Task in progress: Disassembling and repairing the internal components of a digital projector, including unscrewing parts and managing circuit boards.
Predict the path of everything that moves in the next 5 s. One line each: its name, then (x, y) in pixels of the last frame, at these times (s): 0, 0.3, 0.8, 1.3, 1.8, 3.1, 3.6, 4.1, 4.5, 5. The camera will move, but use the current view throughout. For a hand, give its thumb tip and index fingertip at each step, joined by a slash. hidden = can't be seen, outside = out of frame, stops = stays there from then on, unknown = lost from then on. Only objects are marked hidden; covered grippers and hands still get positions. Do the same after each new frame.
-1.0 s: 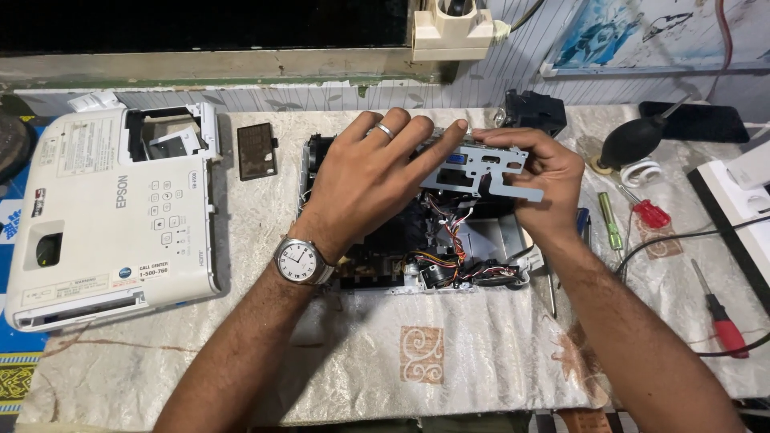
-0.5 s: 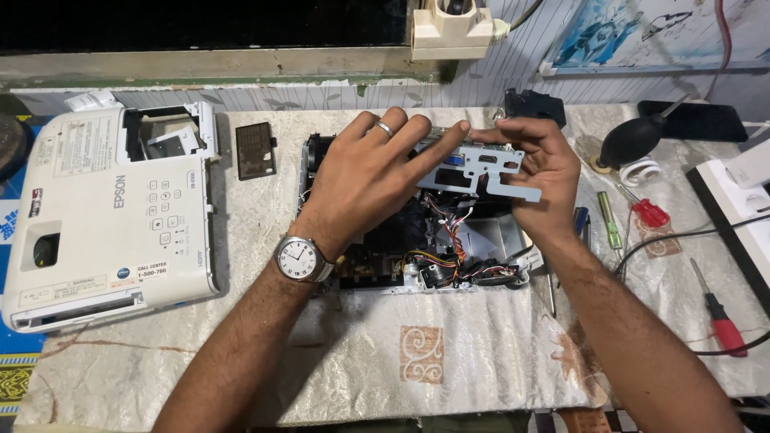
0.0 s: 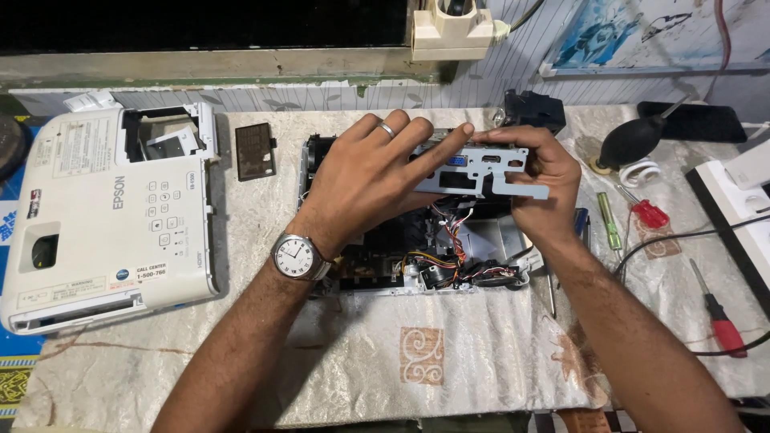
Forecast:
green circuit board with metal port bracket: (450, 164) (445, 161) (449, 161) (454, 162) (454, 165) (446, 139) (423, 152) (401, 169) (403, 162) (401, 149)
left hand: (435, 195)/(466, 125) (427, 191)/(460, 121) (421, 148)/(458, 118) (428, 144)/(460, 119) (427, 145)/(462, 123) (363, 155)/(408, 81) (339, 179)/(322, 123) (358, 192)/(344, 159) (354, 199)/(346, 176) (346, 194)/(334, 171)
right hand: (486, 160)/(495, 136) (493, 163)/(495, 146) (490, 160)/(497, 143) (488, 159)/(496, 146) (512, 183)/(497, 150) (531, 167)/(526, 148) (508, 162)/(498, 158) (479, 193)/(475, 170) (493, 169)/(484, 146) (499, 159)/(483, 132)

